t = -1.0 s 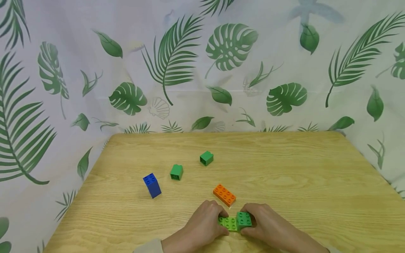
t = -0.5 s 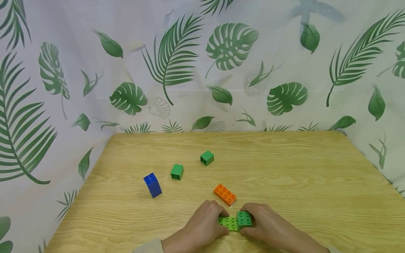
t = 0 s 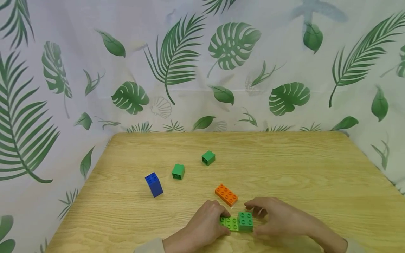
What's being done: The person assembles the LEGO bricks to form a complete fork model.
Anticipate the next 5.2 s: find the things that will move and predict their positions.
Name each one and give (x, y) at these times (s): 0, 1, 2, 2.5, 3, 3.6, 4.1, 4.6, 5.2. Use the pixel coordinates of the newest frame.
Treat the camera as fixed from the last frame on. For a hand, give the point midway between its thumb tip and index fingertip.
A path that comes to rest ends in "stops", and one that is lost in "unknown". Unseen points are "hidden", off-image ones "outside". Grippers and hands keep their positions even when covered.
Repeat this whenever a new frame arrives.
green square LEGO brick: (208, 157) (208, 157) (208, 157) (208, 157) (208, 158) (214, 157) (221, 160) (232, 166) (239, 177)
right hand: (250, 210) (234, 158) (219, 150) (215, 152) (214, 154) (220, 155) (226, 157) (236, 163) (241, 172)

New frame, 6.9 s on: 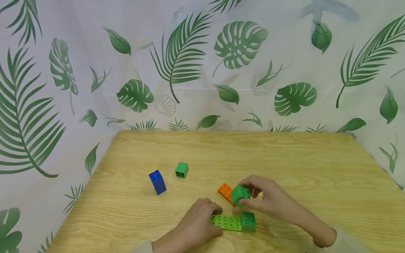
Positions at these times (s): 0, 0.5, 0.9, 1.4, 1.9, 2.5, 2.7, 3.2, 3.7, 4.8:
long lime green LEGO plate: (228, 223) (224, 222) (217, 222) stops
green square LEGO brick: (240, 195) (234, 206) (231, 212) (231, 217) stops
right hand: (241, 190) (234, 201) (231, 206) (230, 211) (230, 213) stops

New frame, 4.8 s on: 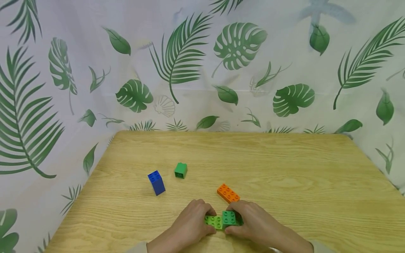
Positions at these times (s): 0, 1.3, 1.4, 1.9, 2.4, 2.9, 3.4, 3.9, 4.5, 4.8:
green square LEGO brick: (181, 170) (181, 170) (181, 170) (181, 170) (181, 170) (181, 170) (183, 169) (190, 172) (194, 175) (198, 178)
left hand: (221, 217) (220, 211) (220, 210) (207, 181) (197, 166) (192, 163) (192, 166) (199, 168) (203, 170) (206, 171)

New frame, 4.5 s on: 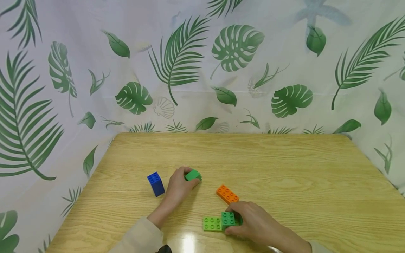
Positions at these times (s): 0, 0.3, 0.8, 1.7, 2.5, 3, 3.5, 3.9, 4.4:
green square LEGO brick: (193, 176) (198, 179) (203, 183) (208, 206) (212, 219) stops
left hand: (203, 171) (205, 172) (210, 175) (215, 199) (218, 211) (221, 213) (220, 214) stops

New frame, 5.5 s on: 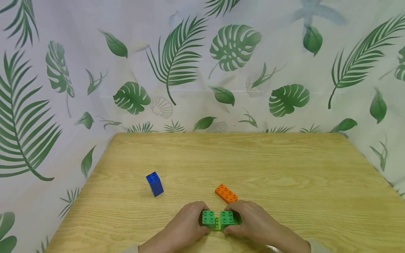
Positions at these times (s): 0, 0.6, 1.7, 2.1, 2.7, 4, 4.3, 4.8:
orange rectangular LEGO brick: (226, 194) (226, 194) (225, 193) (224, 191) (225, 184) stops
right hand: (228, 216) (228, 212) (230, 190) (229, 188) (230, 179) (236, 180) (238, 191) (240, 205)

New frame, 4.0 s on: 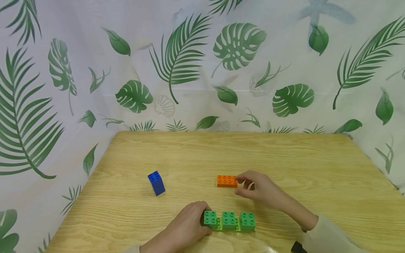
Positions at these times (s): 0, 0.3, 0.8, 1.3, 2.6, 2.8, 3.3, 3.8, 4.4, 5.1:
long lime green LEGO plate: (220, 225) (220, 225) (220, 225) (220, 225) (231, 211) (231, 196) (231, 178) (228, 179) (228, 181) (227, 182)
green square LEGO brick: (247, 221) (247, 221) (247, 221) (248, 221) (251, 202) (253, 188) (249, 168) (245, 169) (244, 171) (242, 172)
green square LEGO brick: (228, 220) (228, 220) (228, 220) (228, 220) (232, 202) (234, 188) (232, 169) (229, 170) (228, 173) (228, 174)
green square LEGO brick: (210, 219) (210, 219) (210, 219) (211, 219) (214, 199) (216, 185) (215, 166) (213, 168) (213, 171) (214, 172)
left hand: (217, 216) (217, 216) (217, 216) (218, 215) (222, 197) (223, 183) (222, 165) (220, 167) (220, 169) (225, 171)
right hand: (238, 181) (240, 192) (242, 206) (242, 216) (245, 201) (246, 188) (244, 170) (241, 170) (239, 172) (238, 174)

